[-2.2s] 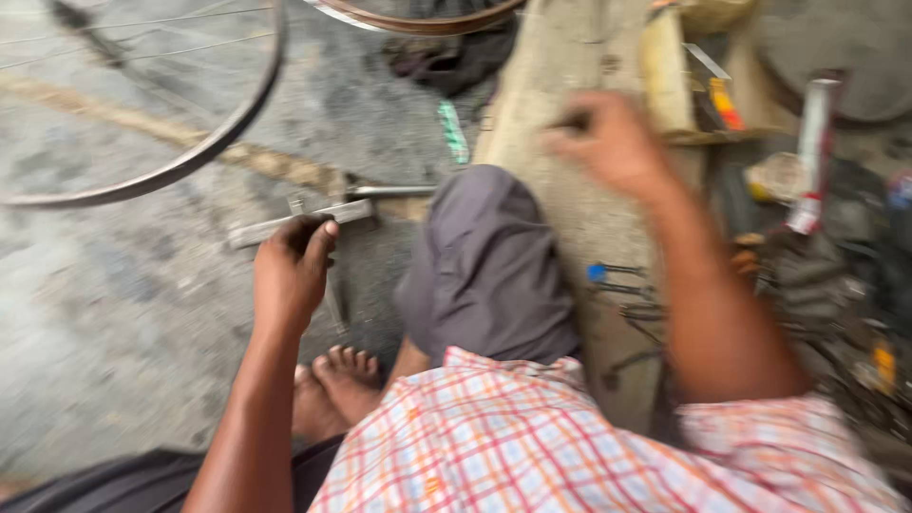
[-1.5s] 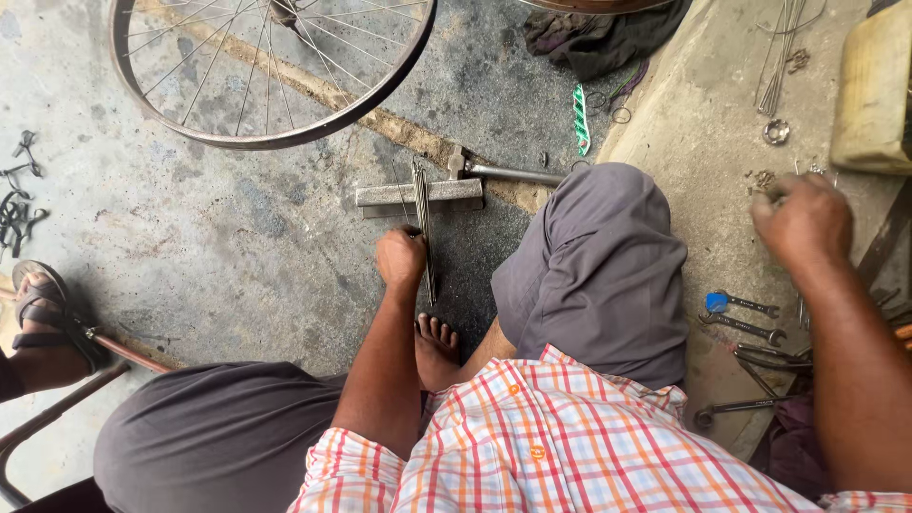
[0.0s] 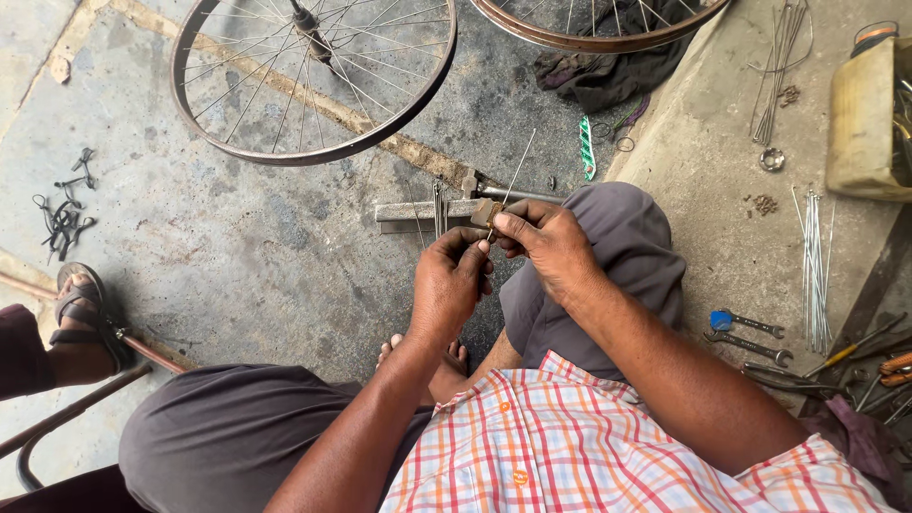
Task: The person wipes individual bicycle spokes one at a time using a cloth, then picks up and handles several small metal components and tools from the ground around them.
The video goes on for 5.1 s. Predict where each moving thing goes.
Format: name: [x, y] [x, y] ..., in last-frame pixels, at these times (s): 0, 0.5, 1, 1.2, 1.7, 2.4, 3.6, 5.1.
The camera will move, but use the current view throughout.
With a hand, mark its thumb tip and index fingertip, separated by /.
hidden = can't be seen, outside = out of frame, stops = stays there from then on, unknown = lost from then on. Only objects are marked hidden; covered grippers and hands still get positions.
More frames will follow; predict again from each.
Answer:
small brown piece of emery cloth: [486, 215] [507, 247] [578, 175] [503, 254] [586, 159] [584, 163] [477, 305] [472, 344]
thin steel bicycle spoke: [510, 188] [547, 216] [536, 243] [545, 225] [540, 237] [526, 237] [465, 268] [404, 263]
left hand: [486, 245]/[489, 245] [487, 284]/[486, 290] [485, 306]/[477, 314] [487, 291]/[478, 300] [486, 301]/[495, 311] [477, 297]/[473, 297] [438, 244]/[437, 228] [376, 216]/[383, 230]
right hand: [502, 223]/[498, 226] [525, 244]/[533, 242] [574, 195]/[570, 209] [532, 241]/[536, 249] [591, 182]/[585, 204] [585, 186]/[579, 204] [485, 303]/[499, 307] [473, 332]/[485, 342]

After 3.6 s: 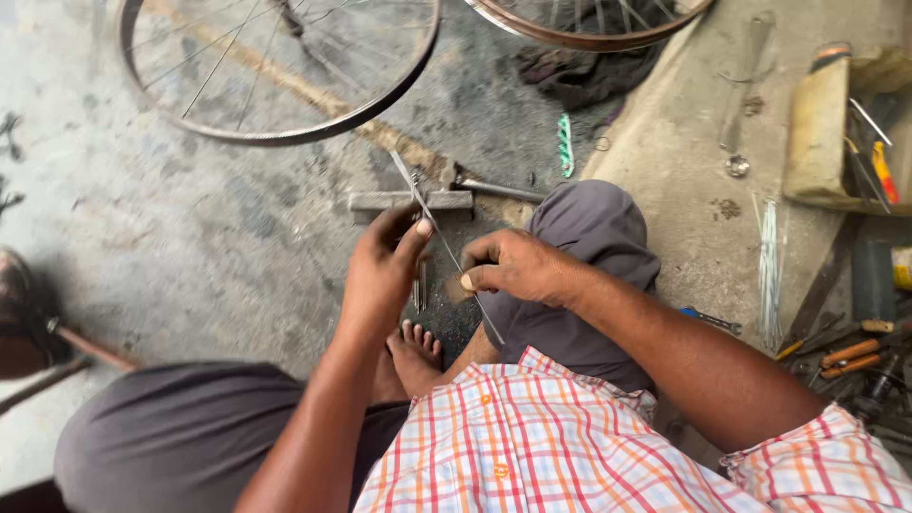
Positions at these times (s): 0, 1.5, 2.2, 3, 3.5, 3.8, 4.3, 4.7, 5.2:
small brown piece of emery cloth: [460, 286] [455, 325] [463, 324] [479, 340] [484, 316] [488, 324] [570, 212] hidden hidden
thin steel bicycle spoke: [449, 248] [388, 241] [394, 229] [384, 259] [402, 218] [370, 210] [601, 133] hidden hidden
left hand: [424, 222]/[422, 207] [360, 190]/[366, 206] [401, 217]/[388, 230] [320, 196]/[324, 211] [430, 228]/[423, 234] [388, 206]/[380, 226] [502, 266]/[492, 264] [423, 220]/[421, 229] [394, 248]/[393, 245]
right hand: [468, 285]/[482, 289] [455, 313]/[468, 323] [463, 312]/[473, 323] [475, 330]/[487, 328] [482, 307]/[493, 313] [493, 315]/[503, 312] [570, 217]/[569, 219] [779, 264]/[799, 257] [704, 207]/[720, 213]

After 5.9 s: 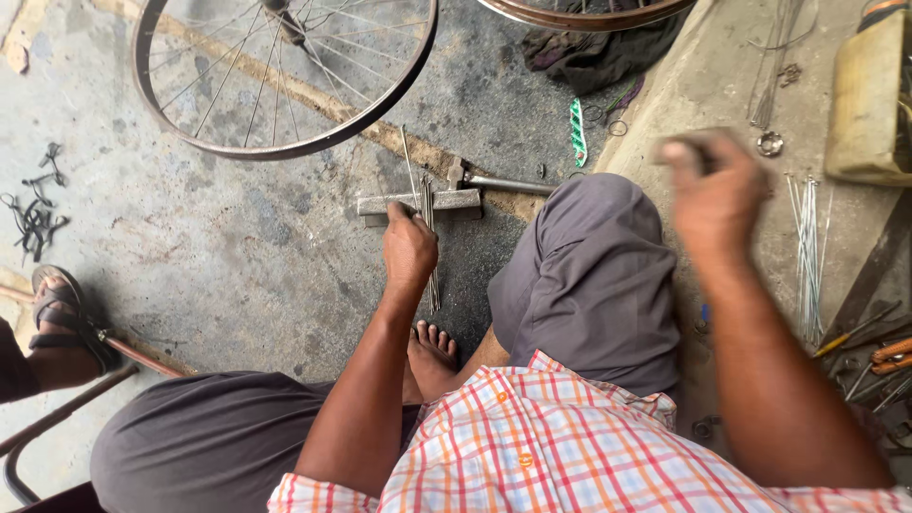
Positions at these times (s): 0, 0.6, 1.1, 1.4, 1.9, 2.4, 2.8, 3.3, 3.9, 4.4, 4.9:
small brown piece of emery cloth: [670, 154] [489, 209] [567, 146] [522, 204] [573, 146] [502, 222] [494, 234] [484, 301] [494, 313] [483, 252] [508, 304]
thin steel bicycle spoke: [410, 174] [491, 173] [538, 206] [545, 192] [545, 202] [540, 184] [526, 176] [465, 258] [464, 256] [501, 264] [443, 207]
left hand: [414, 216]/[406, 215] [478, 241]/[480, 245] [498, 258]/[501, 260] [505, 251]/[499, 266] [501, 252]/[492, 267] [500, 251]/[485, 265] [499, 262]/[494, 261] [420, 185]/[419, 190] [418, 184]/[411, 195] [462, 194]/[468, 191] [453, 211]/[468, 205]
right hand: [671, 152]/[672, 152] [503, 204]/[495, 204] [558, 163]/[571, 171] [525, 209]/[535, 213] [587, 148]/[593, 159] [520, 215]/[530, 218] [503, 229]/[510, 238] [487, 283]/[490, 296] [493, 311]/[500, 317] [488, 251]/[486, 256] [509, 295]/[518, 302]

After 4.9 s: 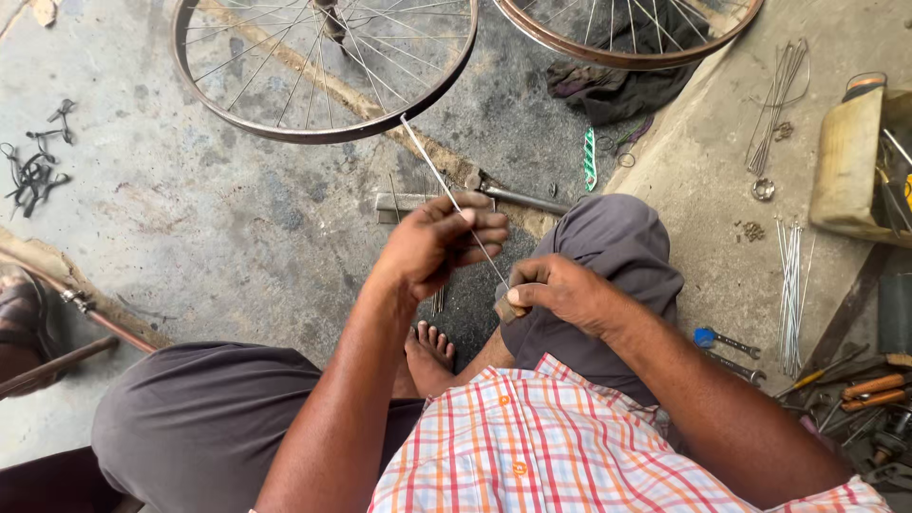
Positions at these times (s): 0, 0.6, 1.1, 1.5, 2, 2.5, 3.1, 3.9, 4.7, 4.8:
small brown piece of emery cloth: [507, 306] [517, 303] [562, 221] [563, 181] [563, 145] hidden hidden hidden hidden hidden
thin steel bicycle spoke: [456, 207] [462, 204] [613, 176] hidden hidden hidden hidden hidden hidden hidden
left hand: [466, 210]/[480, 207] [474, 200]/[462, 212] [549, 265]/[526, 250] [401, 235]/[392, 235] [355, 327]/[343, 330] [350, 327]/[335, 337] [347, 333]/[325, 340] [347, 343]/[323, 338] [407, 245]/[403, 246] [407, 245]/[401, 248]
right hand: [510, 298]/[517, 305] [521, 295]/[527, 301] [569, 216]/[564, 219] [758, 275]/[777, 270] [560, 142]/[574, 140] [438, 160]/[442, 161] [426, 169]/[431, 171] [425, 164]/[433, 164] [428, 171]/[436, 171] [428, 173]/[437, 174]

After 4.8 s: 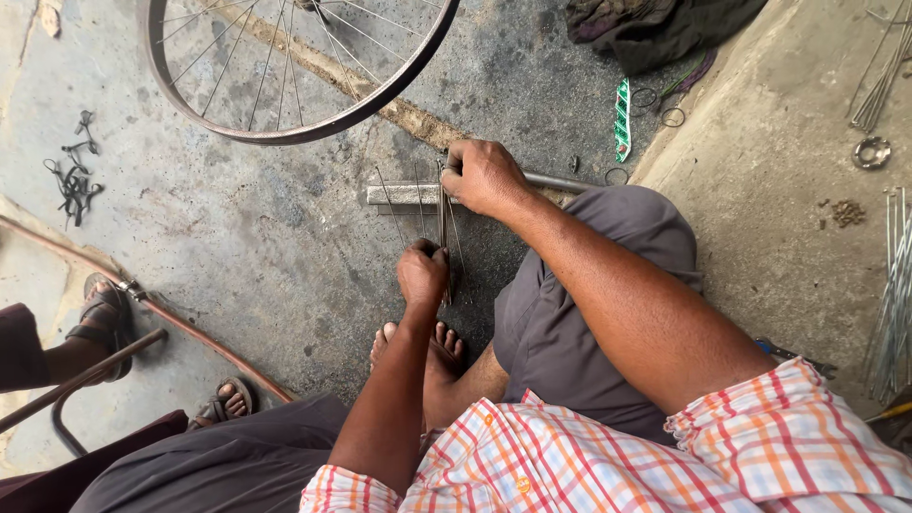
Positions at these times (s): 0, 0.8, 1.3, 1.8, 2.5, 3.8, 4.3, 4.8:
small brown piece of emery cloth: hidden hidden hidden hidden hidden [607, 154] [541, 245] [691, 105]
thin steel bicycle spoke: hidden hidden hidden hidden [459, 213] [580, 209] [587, 202] [604, 228]
bunch of dull metal spokes: [445, 232] [437, 230] [442, 232] [444, 270] stops
left hand: [442, 248]/[436, 250] [438, 241]/[432, 242] [433, 236]/[433, 238] [429, 234]/[434, 237] [422, 223]/[422, 222] [520, 310]/[522, 306] [519, 306]/[524, 306] [532, 322]/[535, 309]
right hand: [448, 176]/[459, 174] [452, 174]/[461, 174] [451, 177]/[462, 175] [465, 178]/[474, 177] [452, 192]/[460, 196] [612, 157]/[617, 171] [554, 241]/[562, 240] [685, 134]/[696, 157]

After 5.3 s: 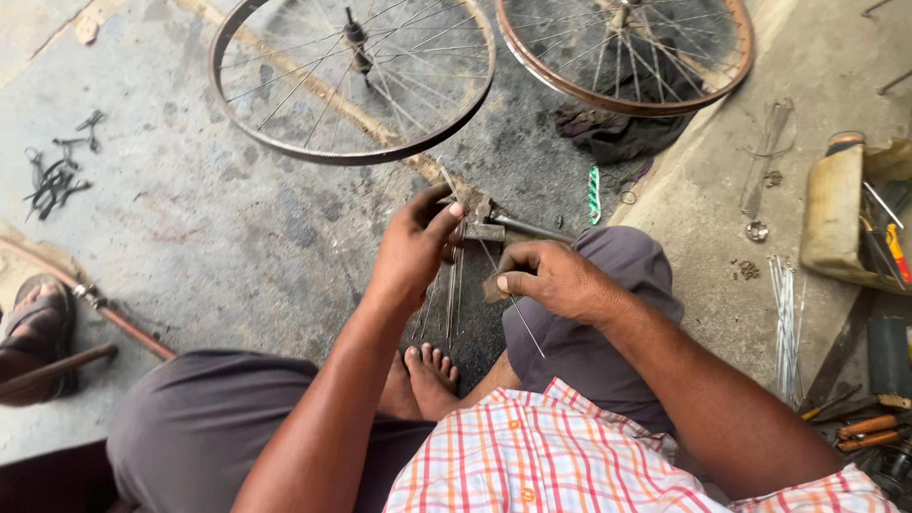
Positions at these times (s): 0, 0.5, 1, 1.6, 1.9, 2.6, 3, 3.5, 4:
small brown piece of emery cloth: [496, 289] [480, 274] [480, 316] [499, 329] [501, 329] [491, 316] [487, 320] [499, 325] [496, 334]
thin steel bicycle spoke: [492, 261] [496, 288] [463, 270] [448, 233] [451, 230] [471, 250] [459, 236] [451, 224] [454, 228]
left hand: [456, 207]/[451, 192] [479, 219]/[464, 233] [439, 202]/[450, 202] [462, 217]/[445, 230] [456, 219]/[469, 213] [471, 217]/[482, 225] [465, 214]/[475, 218] [464, 218]/[468, 221] [474, 227]/[456, 238]
right hand: [503, 281]/[506, 284] [483, 283]/[486, 287] [485, 306]/[488, 310] [505, 317]/[509, 322] [506, 319]/[513, 327] [501, 308]/[501, 312] [498, 305]/[496, 309] [505, 317]/[515, 324] [503, 324]/[511, 331]

